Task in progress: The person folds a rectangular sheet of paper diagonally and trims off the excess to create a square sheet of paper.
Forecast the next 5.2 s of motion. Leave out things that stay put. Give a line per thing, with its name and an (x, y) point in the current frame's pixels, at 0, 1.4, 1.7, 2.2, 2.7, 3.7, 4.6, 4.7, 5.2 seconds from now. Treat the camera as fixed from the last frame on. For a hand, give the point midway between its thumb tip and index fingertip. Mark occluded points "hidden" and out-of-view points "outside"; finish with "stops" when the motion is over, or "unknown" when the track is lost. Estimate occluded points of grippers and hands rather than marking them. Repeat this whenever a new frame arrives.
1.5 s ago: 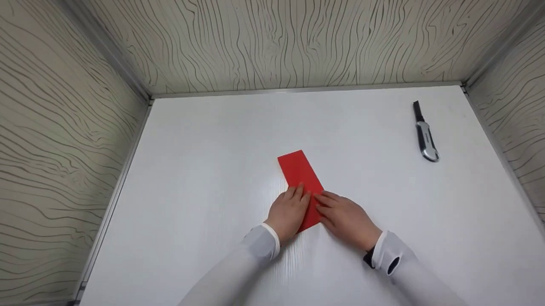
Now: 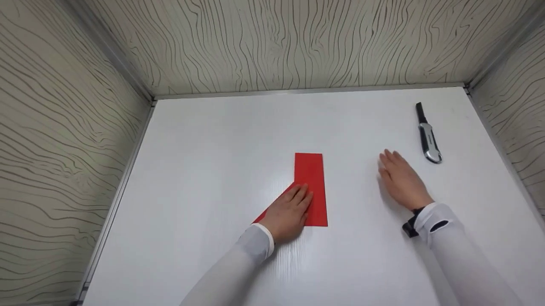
black and silver utility knife: (427, 134) (390, 145) (372, 154) (358, 170) (356, 177) (354, 176) (355, 193) (356, 198) (362, 212)
right hand: (387, 169) (397, 173) (381, 184) (372, 199) (371, 206) (366, 191) (366, 204) (366, 209) (370, 222)

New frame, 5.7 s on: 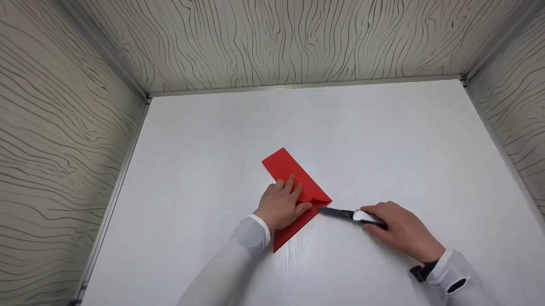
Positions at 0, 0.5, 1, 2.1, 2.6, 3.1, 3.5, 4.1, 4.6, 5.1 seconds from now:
black and silver utility knife: (359, 217) (348, 215) (347, 213) (349, 210) (350, 210) (354, 209) (348, 206) (342, 204) (344, 202) (349, 200)
right hand: (369, 226) (357, 225) (358, 222) (359, 219) (361, 218) (365, 217) (358, 215) (353, 212) (354, 211) (360, 208)

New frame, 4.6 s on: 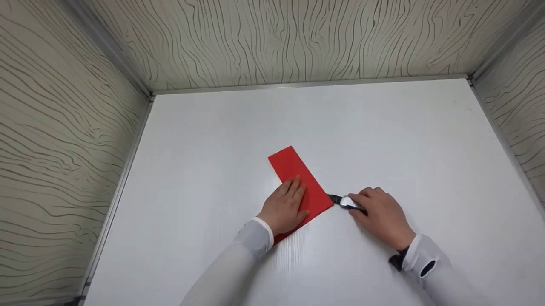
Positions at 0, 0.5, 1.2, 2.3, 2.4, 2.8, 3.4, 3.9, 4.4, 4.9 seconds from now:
black and silver utility knife: (347, 202) (352, 200) (345, 200) (345, 199) (348, 197) (352, 196) (342, 195) (341, 194) (345, 190) (348, 190)
right hand: (357, 211) (363, 208) (355, 209) (356, 208) (358, 207) (362, 205) (353, 204) (351, 203) (356, 200) (359, 199)

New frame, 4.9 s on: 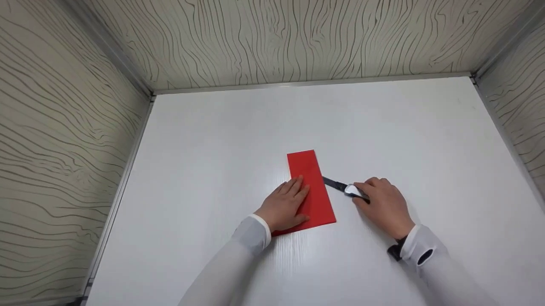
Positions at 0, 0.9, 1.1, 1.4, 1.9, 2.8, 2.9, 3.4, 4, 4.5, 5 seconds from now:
black and silver utility knife: (350, 190) (340, 186) (340, 186) (340, 186) (352, 181) (347, 184) (346, 184) (340, 180) (343, 177) (350, 176) (344, 174)
right hand: (361, 199) (350, 196) unknown

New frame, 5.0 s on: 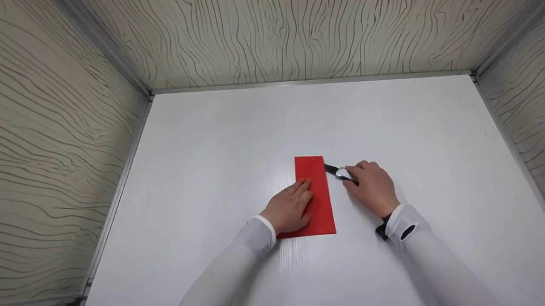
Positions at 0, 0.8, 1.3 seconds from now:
black and silver utility knife: (342, 173) (339, 170) (366, 159)
right hand: (352, 182) (349, 179) (377, 171)

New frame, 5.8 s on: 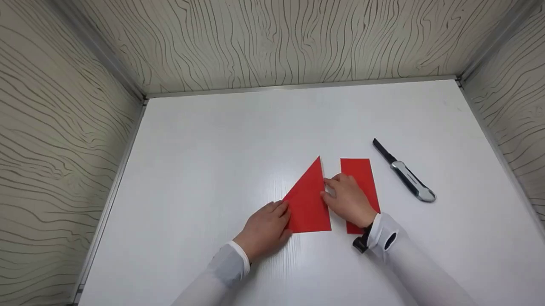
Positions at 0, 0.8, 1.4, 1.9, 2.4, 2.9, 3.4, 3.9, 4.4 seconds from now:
red paper sheet: (306, 206) (305, 202) (301, 201) (300, 193) stops
left hand: (298, 228) (297, 211) (294, 202) (269, 188) (270, 187) (274, 186) (276, 187) (272, 178) (280, 187)
right hand: (329, 196) (321, 192) (329, 190) (343, 195) (341, 202) (341, 203) (341, 204) (333, 188) (331, 192)

